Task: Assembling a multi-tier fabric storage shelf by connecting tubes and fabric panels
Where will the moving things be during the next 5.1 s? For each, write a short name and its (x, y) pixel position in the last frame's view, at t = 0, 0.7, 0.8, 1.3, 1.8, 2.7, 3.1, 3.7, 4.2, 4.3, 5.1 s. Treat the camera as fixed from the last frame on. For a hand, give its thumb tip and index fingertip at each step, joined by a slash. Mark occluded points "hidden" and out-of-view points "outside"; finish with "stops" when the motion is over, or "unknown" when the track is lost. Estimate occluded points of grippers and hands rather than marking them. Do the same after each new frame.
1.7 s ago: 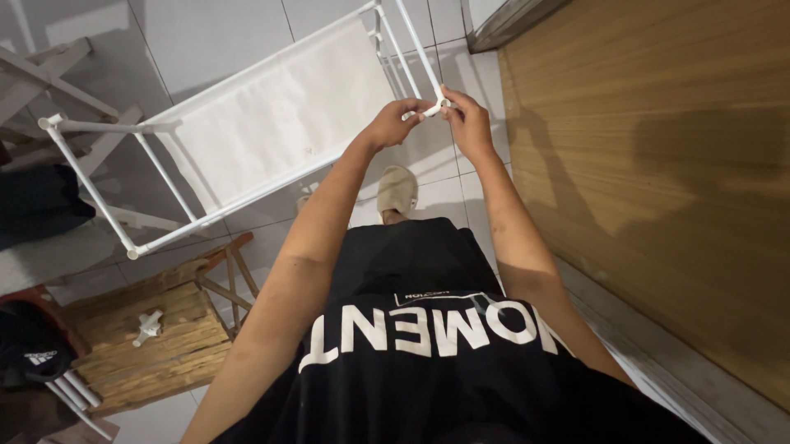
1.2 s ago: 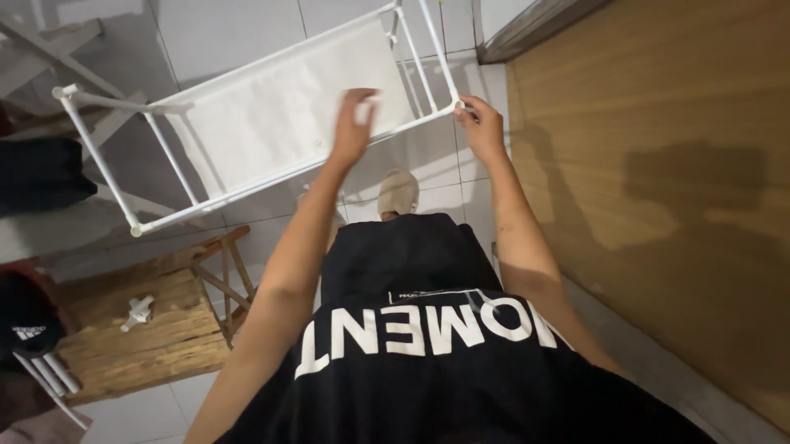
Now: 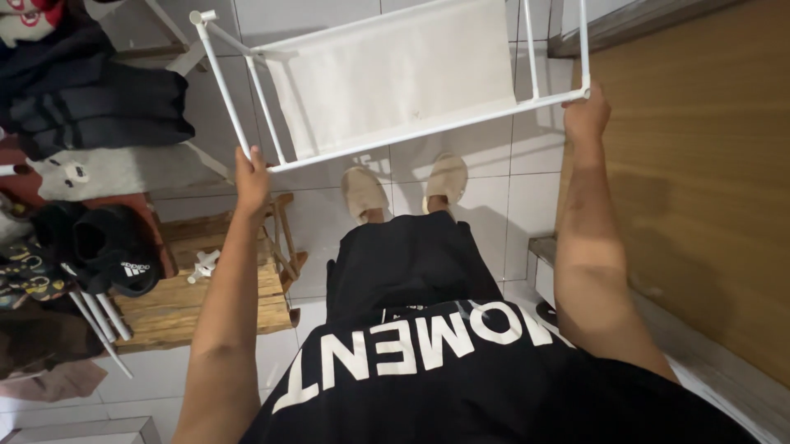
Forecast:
white fabric shelf rack: (393, 76) (391, 77) (393, 74) (391, 78) (389, 91) (360, 90) (361, 91) (377, 62) (407, 40) (412, 43) (426, 54)
long straight white tube: (422, 132) (425, 123) (427, 121) (429, 124) (422, 132) (397, 133) (405, 131) (409, 122) (439, 113) (450, 122) (406, 154)
left hand: (252, 145)/(256, 156) (238, 145)/(258, 141) (248, 146)/(268, 142) (280, 138)/(281, 141) (267, 142)/(272, 146) (245, 139)/(262, 144) (246, 154)/(262, 152) (388, 126)/(375, 118) (466, 109)/(456, 109) (476, 111)/(461, 115) (437, 146)/(428, 146)
right hand: (571, 101)/(577, 84) (477, 135)/(497, 93) (444, 130)/(454, 97) (341, 138)/(345, 140) (322, 146)/(328, 151) (262, 160)/(262, 153) (276, 164)/(290, 160) (449, 92)/(447, 72) (615, 21)/(616, 22) (623, 14)/(616, 15) (639, 13)/(628, 15)

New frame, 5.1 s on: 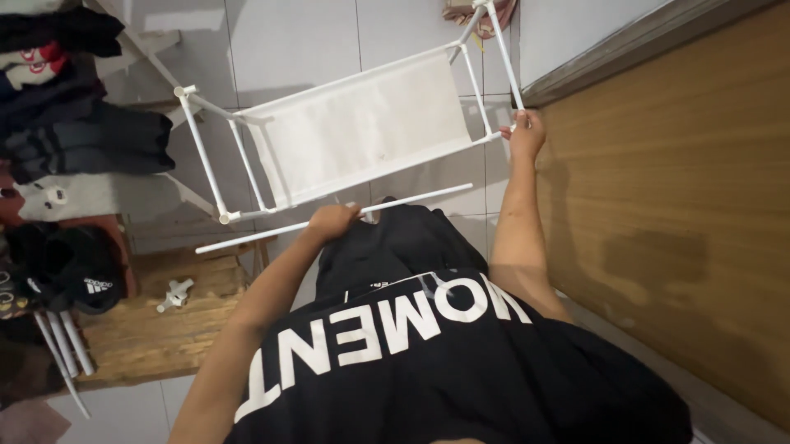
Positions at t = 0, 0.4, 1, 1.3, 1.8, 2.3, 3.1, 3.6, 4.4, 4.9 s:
white fabric shelf rack: (360, 130) (343, 123) (347, 188) stops
long straight white tube: (336, 218) (334, 225) (260, 363) (255, 422) outside (119, 433) (132, 366) (155, 392) outside outside
left hand: (364, 212)/(357, 211) (343, 220)/(340, 227) (280, 343)/(280, 342) (264, 423)/(258, 426) outside outside outside outside outside (25, 401)/(6, 390)
right hand: (524, 110)/(517, 110) (506, 109)/(526, 100) (263, 348)/(260, 331) (263, 410)/(257, 407) outside/(188, 439) (128, 437)/(132, 422) (120, 376)/(122, 362) (149, 401)/(154, 383) outside outside

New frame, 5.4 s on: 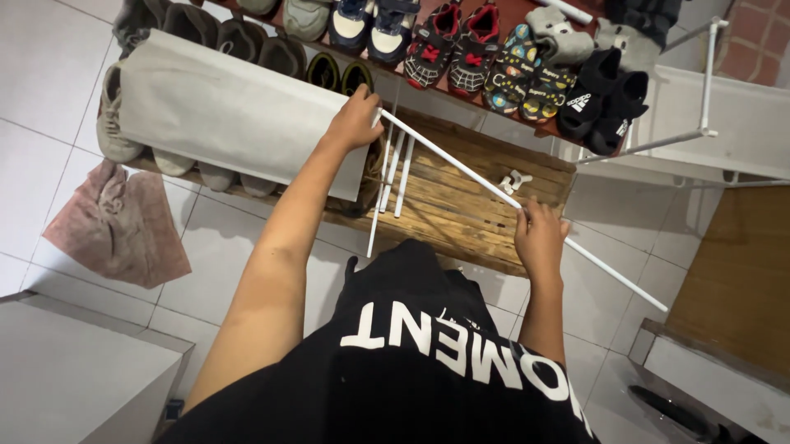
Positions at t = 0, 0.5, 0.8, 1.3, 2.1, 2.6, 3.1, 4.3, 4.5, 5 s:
long straight white tube: (523, 210) (518, 209) (512, 212) (512, 181) (438, 170) (498, 176) (467, 172) (352, 127) (386, 143) (407, 178)
white fabric panel: (244, 118) (239, 115) (237, 118) (234, 122) (196, 135) (277, 167) (275, 160) (315, 178) (362, 201) (438, 234)
left hand: (376, 123)/(375, 105) (375, 122)/(375, 106) (375, 122)/(373, 107) (372, 129)/(370, 119) (320, 104)/(315, 120) (392, 149)/(386, 168) (369, 129)/(364, 151) (491, 182)/(478, 189) (473, 183)/(462, 185) (478, 191)/(461, 197)
right hand: (519, 210)/(521, 208) (516, 210)/(516, 206) (509, 213)/(510, 209) (489, 177)/(487, 168) (435, 170)/(431, 166) (441, 167)/(440, 155) (610, 166)/(598, 198) (530, 191)/(523, 208) (560, 203)/(552, 220) (589, 226)/(575, 241)

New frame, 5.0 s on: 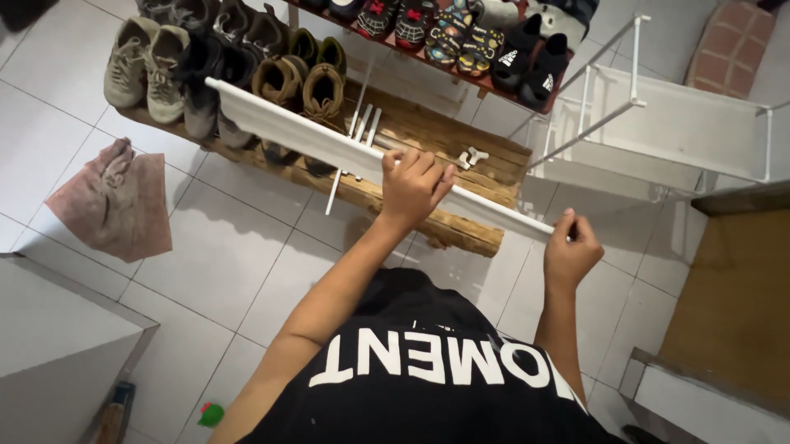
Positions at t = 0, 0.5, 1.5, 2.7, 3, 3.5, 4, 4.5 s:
long straight white tube: (389, 159) (396, 170) (446, 168) (492, 59) (486, 56) (504, 28) stops
white fabric panel: (377, 163) (380, 191) (429, 183) (442, 117) (439, 109) (451, 97) (483, 102) (461, 90)
long slightly bent white tube: (349, 138) (349, 138) (349, 138) (349, 138) (349, 138) (349, 138) (349, 138) (341, 73)
left hand: (454, 169)/(439, 176) (459, 181)/(446, 189) (416, 218)/(399, 204) (402, 163)/(399, 163) (415, 153)/(406, 154) (423, 125)/(412, 123) (422, 104)/(407, 115) (409, 115)/(410, 120)
right hand: (570, 212)/(557, 227) (560, 223)/(554, 240) (514, 218)/(519, 214) (536, 92)/(540, 87) (533, 91)/(535, 85) (457, 189)/(455, 192) (374, 191)/(369, 188) (344, 165)/(347, 159)

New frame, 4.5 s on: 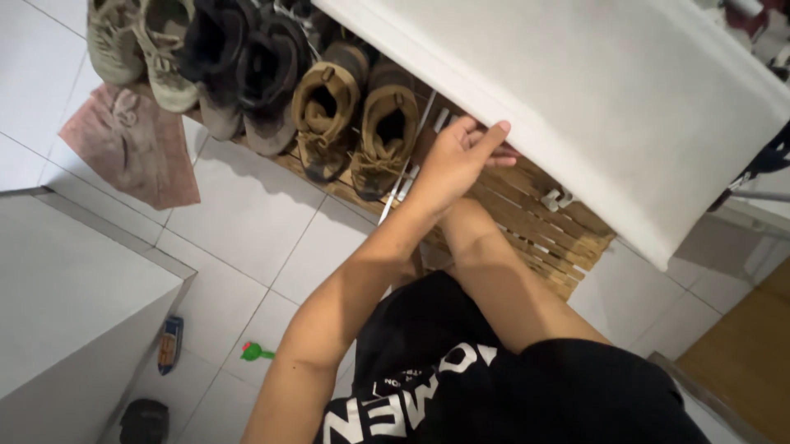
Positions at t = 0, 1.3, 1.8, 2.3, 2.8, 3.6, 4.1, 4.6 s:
white fabric panel: (592, 99) outside outside (544, 49) (607, 119) (614, 119) (613, 113) (570, 78)
long slightly bent white tube: (411, 150) (628, 244) (717, 355) (727, 430) outside outside outside outside
left hand: (500, 129)/(498, 125) (399, 10)/(385, 6) (427, 12)/(415, 26) (536, 159)/(518, 160) (613, 239)/(599, 235) (622, 237)/(612, 232) (626, 230)/(615, 231) (603, 214)/(584, 205)
right hand: (398, 145)/(402, 133) (540, 214)/(543, 212) (592, 273)/(591, 265) (605, 337)/(603, 325) (646, 371)/(641, 377) (647, 378)/(645, 382) (655, 369)/(652, 373) (663, 321)/(667, 328)

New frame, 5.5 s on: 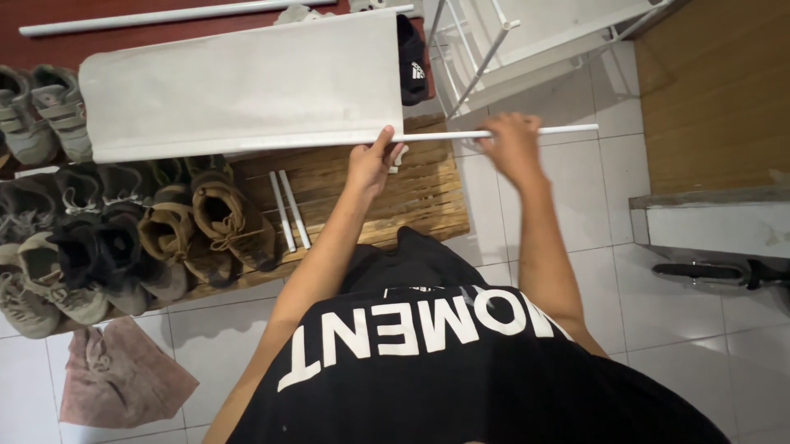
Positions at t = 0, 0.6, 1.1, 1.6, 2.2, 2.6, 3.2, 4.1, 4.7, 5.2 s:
long straight white tube: (253, 32) (253, 32) (253, 32) (253, 32) (253, 32) (253, 32) (181, 39) (158, 6) (408, 98) (536, 160)
white fabric panel: (247, 89) (249, 96) (251, 108) (245, 122) (175, 154) (181, 126) (189, 121) (148, 103) (360, 148) (473, 200)
long slightly bent white tube: (413, 137) (307, 149) (291, 146) (251, 163) (204, 201) (214, 184) (217, 183) (179, 191) (335, 200) (426, 244)
left hand: (392, 124)/(389, 134) (393, 129)/(392, 139) (390, 126)/(388, 133) (379, 128)/(380, 128) (256, 173)/(279, 171) (234, 171)/(248, 172) (243, 175)/(259, 176) (223, 185)/(218, 211) (369, 214)/(375, 212) (456, 258)/(457, 257)
right hand: (476, 143)/(473, 131) (413, 153)/(407, 132) (459, 115)/(462, 132) (411, 120)/(413, 131) (348, 155)/(350, 156) (349, 131)/(349, 137) (203, 37)/(202, 30) (168, 24)/(177, 23) (421, 144)/(427, 139) (550, 207)/(556, 203)

